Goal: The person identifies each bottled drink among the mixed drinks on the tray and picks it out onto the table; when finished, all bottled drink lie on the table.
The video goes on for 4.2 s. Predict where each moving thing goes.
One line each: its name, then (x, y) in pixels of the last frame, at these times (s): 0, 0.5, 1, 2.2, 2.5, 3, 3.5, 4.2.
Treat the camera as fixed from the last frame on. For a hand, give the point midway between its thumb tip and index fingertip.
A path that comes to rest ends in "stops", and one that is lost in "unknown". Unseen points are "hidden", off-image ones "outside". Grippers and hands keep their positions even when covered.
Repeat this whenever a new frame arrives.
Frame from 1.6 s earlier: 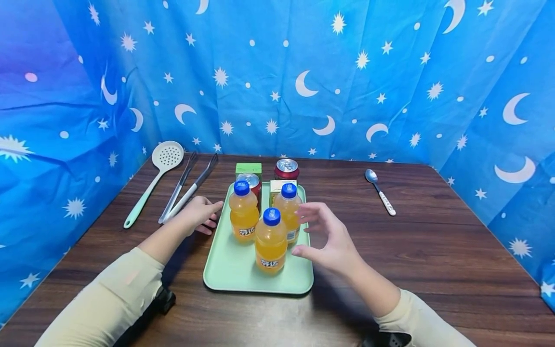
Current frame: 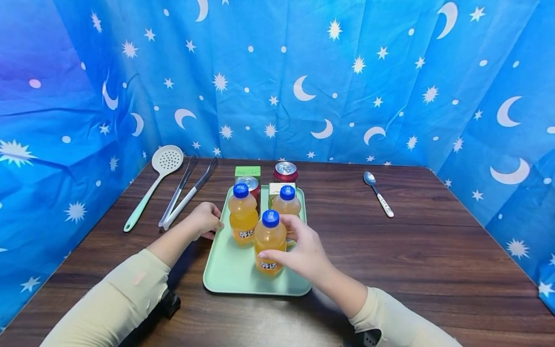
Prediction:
orange soda bottle with blue cap: (271, 245) (270, 244) (272, 245) (282, 249) (291, 252) (302, 250) (314, 243) (330, 226)
right hand: (271, 235) (271, 233) (273, 234) (285, 240) (294, 242) (306, 239) (320, 233) (336, 216)

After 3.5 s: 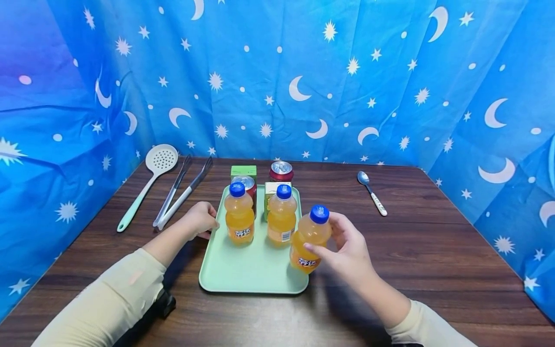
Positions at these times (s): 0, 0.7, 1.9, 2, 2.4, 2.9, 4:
orange soda bottle with blue cap: (310, 241) (325, 225) (334, 207) (334, 205) (335, 199) (332, 194) (333, 185)
right hand: (316, 231) (332, 214) (341, 196) (341, 195) (342, 189) (339, 184) (340, 174)

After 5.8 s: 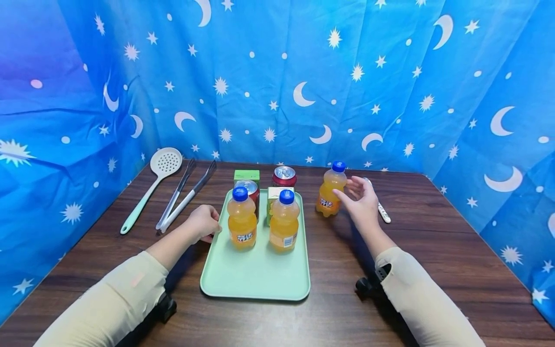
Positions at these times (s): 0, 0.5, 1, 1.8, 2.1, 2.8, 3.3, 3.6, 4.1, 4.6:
right hand: (347, 183) (355, 188) (350, 192) (332, 200) (324, 204) (305, 213) (297, 214) (293, 215) (289, 212) (288, 210)

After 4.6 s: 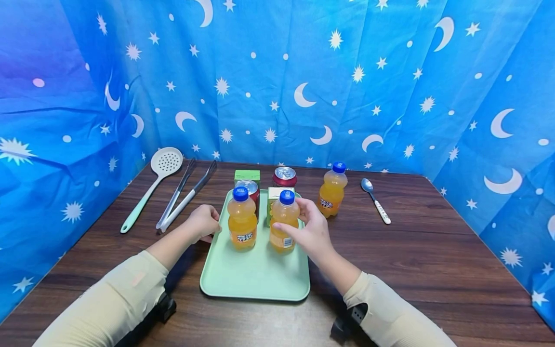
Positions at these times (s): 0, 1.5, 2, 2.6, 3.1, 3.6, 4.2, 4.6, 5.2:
orange soda bottle with blue cap: (284, 223) (286, 223) (290, 227) (309, 228) (328, 223) (338, 217) stops
right hand: (288, 210) (289, 212) (293, 217) (314, 218) (335, 212) (345, 205) stops

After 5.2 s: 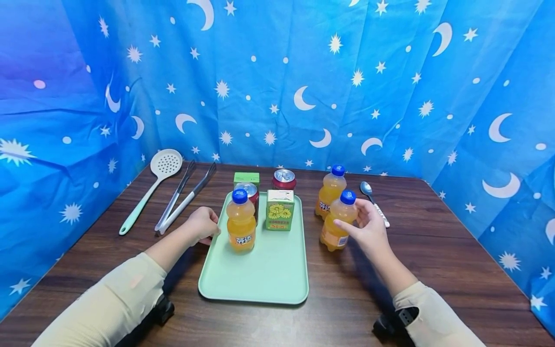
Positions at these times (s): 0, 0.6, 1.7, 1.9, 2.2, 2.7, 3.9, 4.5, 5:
right hand: (346, 210) (351, 211) (369, 226) (367, 229) (361, 232) (342, 241) (300, 232) (282, 227) (269, 219)

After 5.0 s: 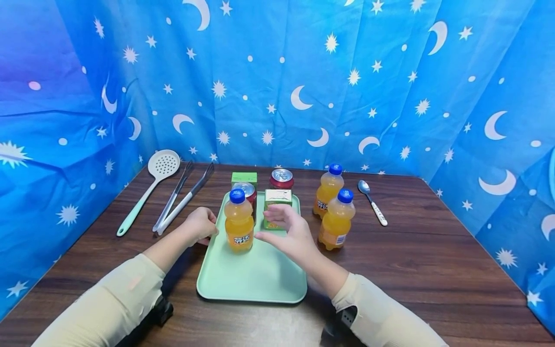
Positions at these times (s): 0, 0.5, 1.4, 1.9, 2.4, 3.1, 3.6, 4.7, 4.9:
orange soda bottle with blue cap: (239, 222) (239, 222) (239, 222) (239, 221) (239, 222) (239, 222) (243, 223) (260, 236) (264, 237)
right hand: (267, 218) (257, 218) (248, 213) (244, 213) (241, 212) (241, 210) (245, 211) (263, 223) (266, 226)

